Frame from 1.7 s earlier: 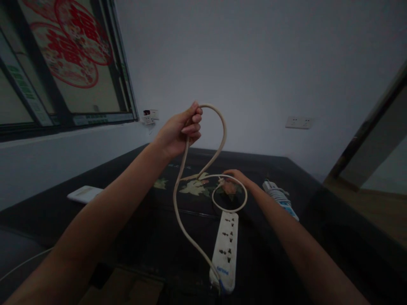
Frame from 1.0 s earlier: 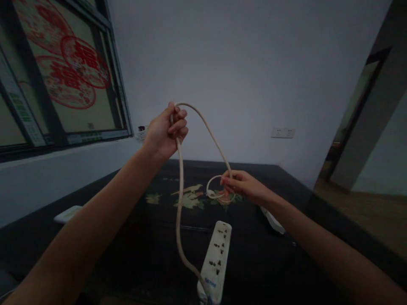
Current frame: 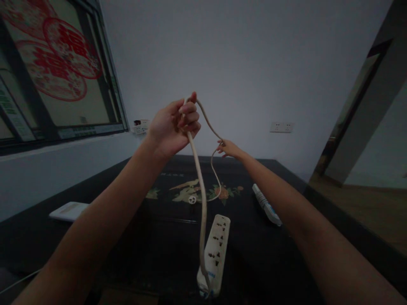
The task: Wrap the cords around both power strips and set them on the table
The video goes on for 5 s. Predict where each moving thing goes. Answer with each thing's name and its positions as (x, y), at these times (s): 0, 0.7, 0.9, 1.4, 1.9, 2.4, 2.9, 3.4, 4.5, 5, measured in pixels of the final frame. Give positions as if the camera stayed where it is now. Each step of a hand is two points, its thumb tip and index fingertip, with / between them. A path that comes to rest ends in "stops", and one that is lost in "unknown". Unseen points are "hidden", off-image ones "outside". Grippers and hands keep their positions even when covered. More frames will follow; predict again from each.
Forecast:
white power strip with cream cord: (216, 251) (217, 251) (223, 248) (228, 247) (228, 248) (227, 252) (230, 250) (232, 250) (194, 263) (193, 246)
left hand: (184, 100)/(198, 94) (213, 103)/(212, 109) (207, 108)/(206, 117) (213, 172)/(213, 166) (182, 150)/(180, 157) (174, 167)/(169, 173) (200, 220)/(208, 215) (225, 272)/(246, 276) (198, 280)/(206, 250) (184, 219)/(195, 191)
right hand: (220, 147)/(217, 143) (230, 186)/(228, 189) (231, 180)/(225, 181) (223, 179)/(217, 184) (241, 183)/(235, 186) (261, 185)/(255, 185) (262, 184)/(255, 183) (257, 178)/(251, 178) (250, 177)/(248, 182) (261, 186)/(263, 195)

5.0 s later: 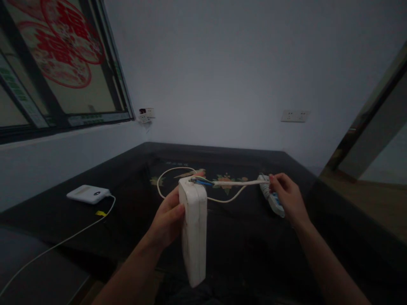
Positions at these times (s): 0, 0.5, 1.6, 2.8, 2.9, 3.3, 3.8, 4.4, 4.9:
white power strip with cream cord: (194, 230) (177, 224) hidden (229, 198) (228, 198) (226, 190) (228, 197) (225, 201) (228, 204)
left hand: (185, 205)/(197, 179) (168, 181)/(186, 172) unknown
right hand: (267, 177)/(269, 186) (238, 186)/(234, 185) (227, 201)/(223, 188) (250, 186)/(254, 181) (250, 186)/(254, 181) (266, 179)/(253, 174) (246, 198)/(239, 190) (227, 211)/(231, 206) (228, 211)/(229, 208)

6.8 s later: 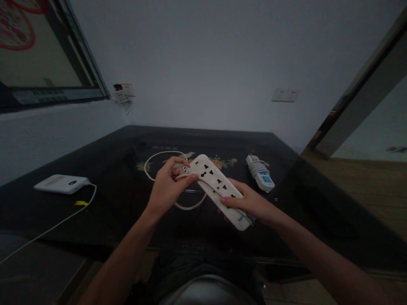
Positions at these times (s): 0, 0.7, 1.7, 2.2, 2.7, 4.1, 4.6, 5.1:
white power strip with cream cord: (220, 191) (221, 193) (251, 193) (240, 212) (234, 207) (228, 186) (260, 149) (277, 153)
left hand: (197, 175)/(189, 165) (202, 178)/(198, 164) (210, 181)/(205, 180) (229, 173)/(218, 174) (229, 156)/(215, 165) (216, 183)/(222, 181) (199, 188)/(202, 192) (189, 191)/(185, 191)
right hand: (218, 201)/(214, 189) (217, 197)/(214, 195) (245, 196)/(244, 195) (237, 224)/(242, 215) (232, 223)/(231, 209) (231, 200)/(224, 188) (257, 151)/(255, 153) (271, 152)/(266, 155)

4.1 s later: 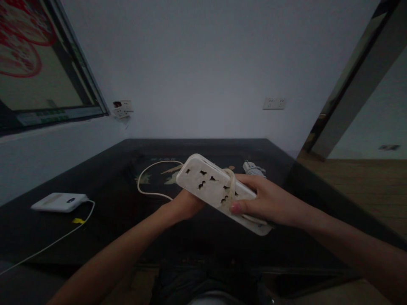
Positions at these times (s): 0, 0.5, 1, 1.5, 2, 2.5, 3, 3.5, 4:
white power strip with cream cord: (225, 193) (252, 156) (267, 159) (246, 179) (221, 206) (209, 222) (204, 227) (211, 222) (217, 201)
left hand: (213, 191)/(219, 189) (196, 198)/(200, 201) (187, 201)/(183, 201) (191, 240)/(202, 244) (218, 217)/(200, 219) (211, 176)/(204, 179) (203, 165)/(197, 171) (200, 173)/(195, 183) (200, 192)/(201, 199)
right hand: (225, 207)/(220, 196) (248, 159)/(248, 160) (263, 159)/(260, 161) (242, 179)/(241, 184) (216, 213)/(219, 206) (207, 236)/(209, 211) (207, 243)/(208, 217) (212, 231)/(224, 214) (221, 212)/(231, 205)

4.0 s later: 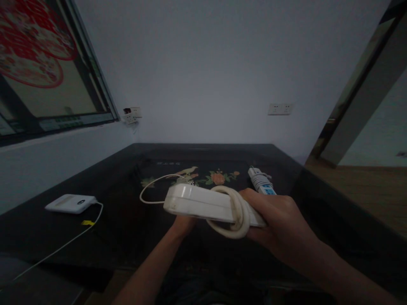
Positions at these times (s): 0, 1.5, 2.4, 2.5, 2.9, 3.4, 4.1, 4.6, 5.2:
white power strip with cream cord: (223, 208) (249, 181) (224, 211) (223, 212) (213, 222) (209, 228) (202, 224) (219, 202) (220, 185)
left hand: (205, 198)/(206, 206) (193, 209)/(191, 216) (217, 219)/(203, 220) (216, 217)/(203, 219) (211, 203)/(203, 207) (212, 209)/(204, 211) (198, 200)/(197, 194) (204, 202)/(208, 205) (212, 203)/(201, 212)
right hand: (226, 220)/(236, 214) (246, 183)/(244, 182) (219, 219)/(222, 208) (217, 221)/(221, 209) (211, 236)/(213, 211) (213, 239)/(213, 219) (203, 234)/(207, 205) (219, 213)/(227, 204) (219, 197)/(217, 181)

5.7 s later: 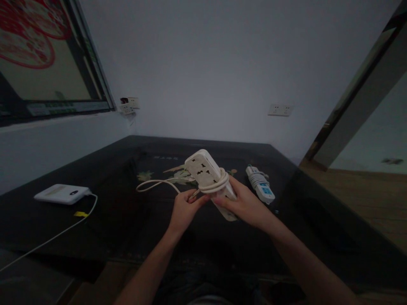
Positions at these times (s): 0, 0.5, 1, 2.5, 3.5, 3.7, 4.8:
white power strip with cream cord: (214, 184) (220, 188) (266, 168) (246, 203) (214, 227) (210, 234) (217, 191)
right hand: (213, 200)/(212, 179) (222, 216)/(220, 192) (265, 189)/(261, 178) (250, 208)/(245, 208) (226, 243)/(226, 232) (226, 246)/(225, 235) (239, 222)/(227, 198)

